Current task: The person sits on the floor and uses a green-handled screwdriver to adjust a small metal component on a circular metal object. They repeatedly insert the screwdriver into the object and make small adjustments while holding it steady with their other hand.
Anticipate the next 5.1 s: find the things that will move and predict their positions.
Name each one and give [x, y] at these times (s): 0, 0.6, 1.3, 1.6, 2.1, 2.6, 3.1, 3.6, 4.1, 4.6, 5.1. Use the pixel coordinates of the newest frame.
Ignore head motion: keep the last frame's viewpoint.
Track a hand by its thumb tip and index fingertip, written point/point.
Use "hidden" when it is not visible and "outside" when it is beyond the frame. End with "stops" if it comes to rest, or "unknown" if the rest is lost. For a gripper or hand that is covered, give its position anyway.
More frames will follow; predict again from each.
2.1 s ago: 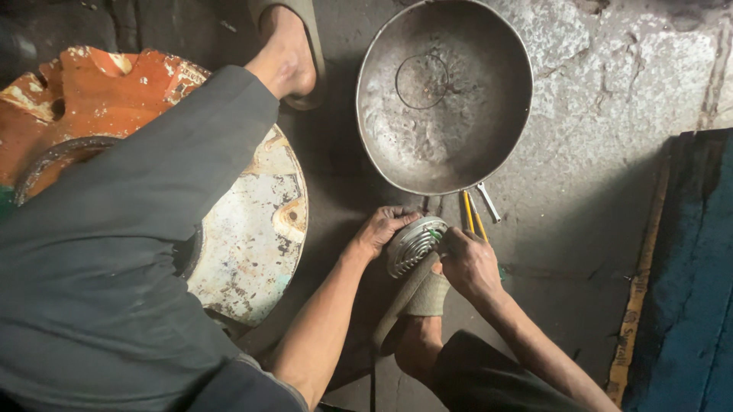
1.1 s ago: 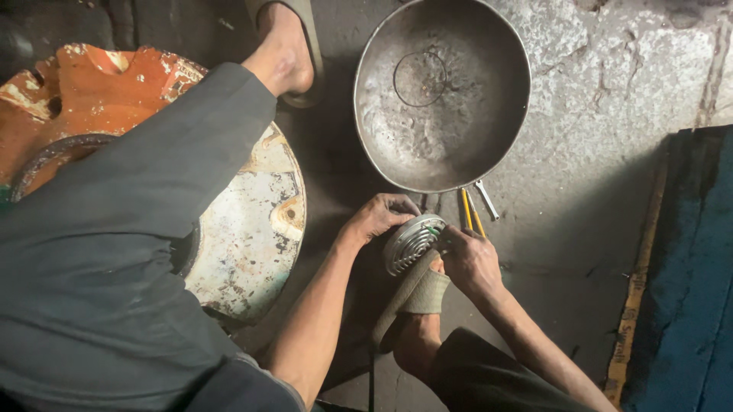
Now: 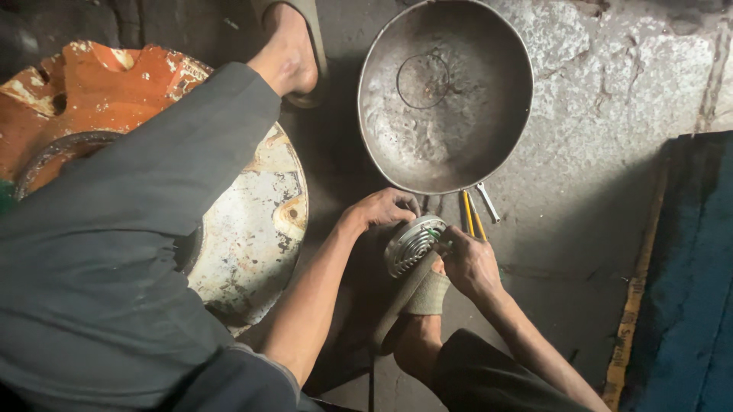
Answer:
round metal horn with grille: [413, 245] [412, 243] [408, 249] [420, 247] [427, 252] [433, 246] [429, 249] [414, 233] [406, 230] stops
small green screwdriver: [439, 237] [451, 232] [410, 231] [456, 244] [464, 254] [458, 248] [456, 250] [444, 230] [421, 245] stops
left hand: [413, 222]/[418, 219] [407, 220]/[410, 218] [383, 246]/[387, 240] [403, 247]/[407, 245] [420, 242]/[425, 235] [428, 243]/[428, 239] [420, 252]/[426, 246] [397, 230]/[404, 225] [386, 223]/[393, 217] stops
right hand: [439, 248]/[445, 239] [445, 247]/[450, 239] [430, 246]/[417, 229] [441, 260]/[437, 247] [445, 270]/[442, 259] [440, 265]/[437, 251] [438, 266]/[434, 254] [430, 242]/[439, 214] [424, 256]/[434, 249] [419, 258]/[429, 250] [421, 256]/[426, 251]

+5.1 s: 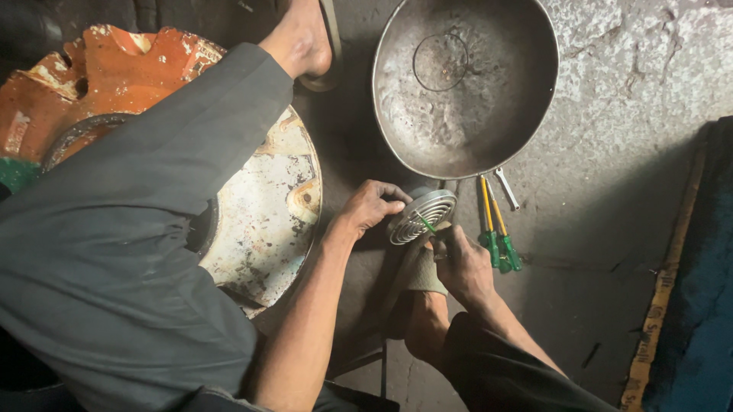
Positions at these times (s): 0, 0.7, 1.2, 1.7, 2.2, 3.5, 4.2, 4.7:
round metal horn with grille: [421, 216] [425, 211] [419, 195] [423, 200] [423, 196] [434, 191] stops
small green screwdriver: [432, 229] [438, 219] [429, 206] [435, 209] [438, 205] [443, 200] stops
left hand: [403, 208]/[410, 204] [413, 200]/[418, 193] [403, 188]/[408, 183] [412, 188]/[418, 185] [415, 182]/[420, 175] [422, 199]/[406, 169] [423, 198]/[409, 176] [423, 198]/[409, 177]
right hand: [437, 242]/[442, 237] [439, 234]/[446, 221] [433, 222]/[436, 202] [439, 227]/[439, 207] [443, 220]/[439, 203] [451, 204]/[449, 206] [458, 202]/[452, 209] [446, 217]/[447, 208]

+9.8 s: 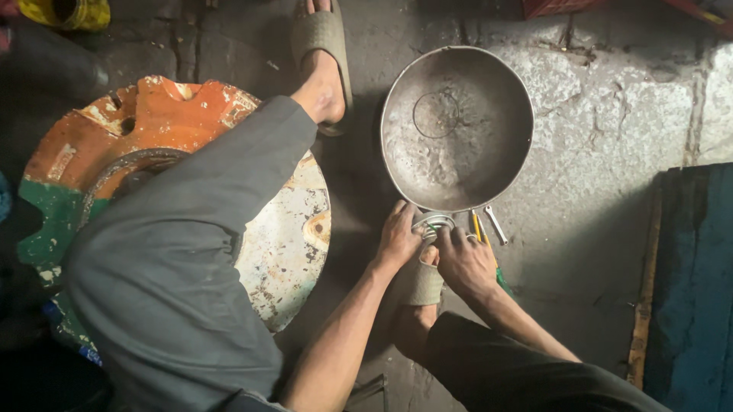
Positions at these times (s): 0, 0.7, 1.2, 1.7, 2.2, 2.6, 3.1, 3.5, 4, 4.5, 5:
small green screwdriver: [438, 232] [434, 233] [497, 234] [488, 228] [464, 222] [478, 206] [438, 239] [433, 242] [438, 239] [430, 237] [436, 235]
small silver wrench: [496, 224] [496, 224] [496, 224] [491, 228] [476, 211] [397, 190] [413, 193] [420, 192] [421, 192] [430, 192] [401, 202]
large metal bowl: [457, 129] [457, 129] [453, 130] [456, 113] stops
left hand: [419, 226]/[418, 211] [418, 226]/[416, 215] [418, 208]/[420, 208] [441, 188]/[443, 176] [425, 229]/[436, 220] [405, 201]/[405, 197] [418, 209]/[413, 209] [423, 206]/[416, 205] [421, 205]/[415, 203] [435, 200]/[426, 198] [414, 205]/[416, 209]
right hand: [442, 251]/[445, 234] [437, 240]/[440, 233] [489, 239]/[493, 239] [489, 245]/[493, 238] [458, 234]/[448, 220] [474, 217]/[473, 208] [436, 253]/[443, 239] [438, 260]/[438, 239] [441, 244]/[439, 235] [436, 251]/[444, 244] [437, 248]/[439, 235]

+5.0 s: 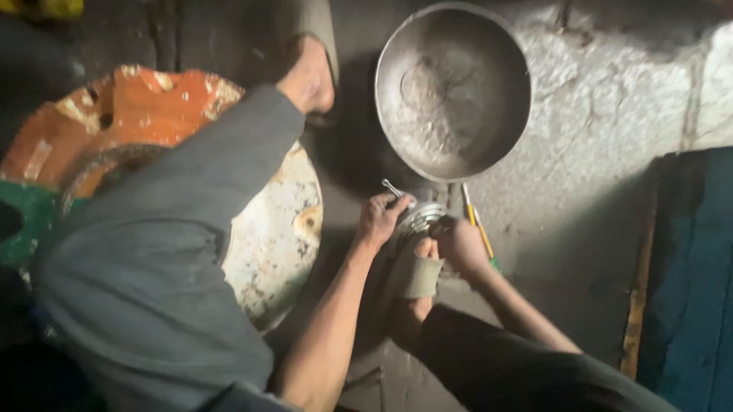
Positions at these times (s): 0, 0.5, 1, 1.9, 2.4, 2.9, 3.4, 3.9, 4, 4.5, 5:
small green screwdriver: [433, 225] [427, 227] [433, 228] [432, 227] [430, 226] [430, 220] [426, 222] [420, 222] [420, 222] [419, 221] hidden
small silver wrench: [396, 192] [396, 190] [400, 189] [399, 192] [398, 192] [388, 197] [391, 189] [426, 182] [429, 183] [428, 185] [423, 184]
left hand: [410, 196]/[412, 199] [406, 196]/[409, 202] [410, 193]/[407, 198] [409, 194]/[411, 198] [403, 188]/[410, 200] [395, 193]/[407, 201] [397, 188]/[398, 198] [427, 192]/[417, 187] [425, 194]/[417, 187] [428, 197]/[418, 189] [438, 190]/[433, 173]
right hand: [434, 239]/[436, 225] [424, 231]/[431, 236] [430, 235]/[430, 223] [431, 232]/[433, 234] [427, 226]/[434, 232] [428, 221]/[436, 229] [429, 230]/[432, 230] [424, 233]/[429, 233] [422, 230]/[427, 232] [424, 232]/[429, 231] [443, 230]/[443, 222]

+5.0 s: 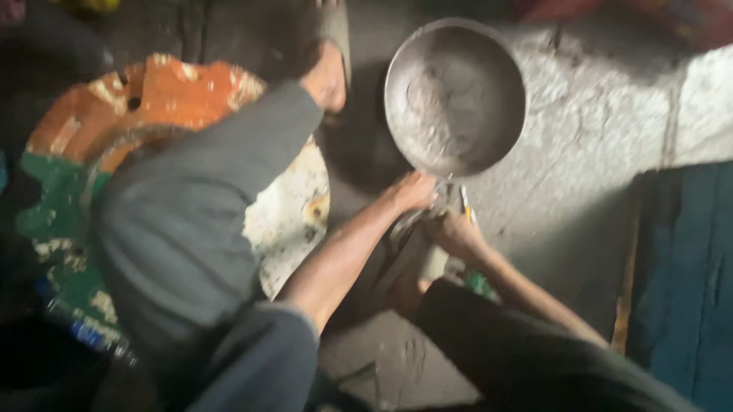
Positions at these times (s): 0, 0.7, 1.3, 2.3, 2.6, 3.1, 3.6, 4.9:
round metal horn with grille: [415, 222] [402, 220] [399, 221] [410, 227] [410, 227] [404, 230] [395, 225] [408, 222]
small green screwdriver: hidden hidden hidden hidden [437, 210] [422, 233] hidden [412, 239]
small silver wrench: [422, 187] [415, 184] [391, 183] [368, 204] [369, 203] [385, 176] [385, 138] [389, 199]
left hand: [436, 193]/[432, 178] [411, 197]/[408, 195] [396, 192]/[392, 196] [376, 205]/[375, 211] [374, 206]/[376, 209] [389, 188]/[394, 187] [395, 142]/[393, 146] [397, 204]/[398, 205]
right hand: [440, 234]/[440, 226] [412, 234]/[416, 232] [409, 238]/[414, 241] [445, 225]/[436, 237] [440, 218]/[438, 218] [419, 246]/[420, 227] [391, 225]/[393, 211] [413, 258]/[424, 230]

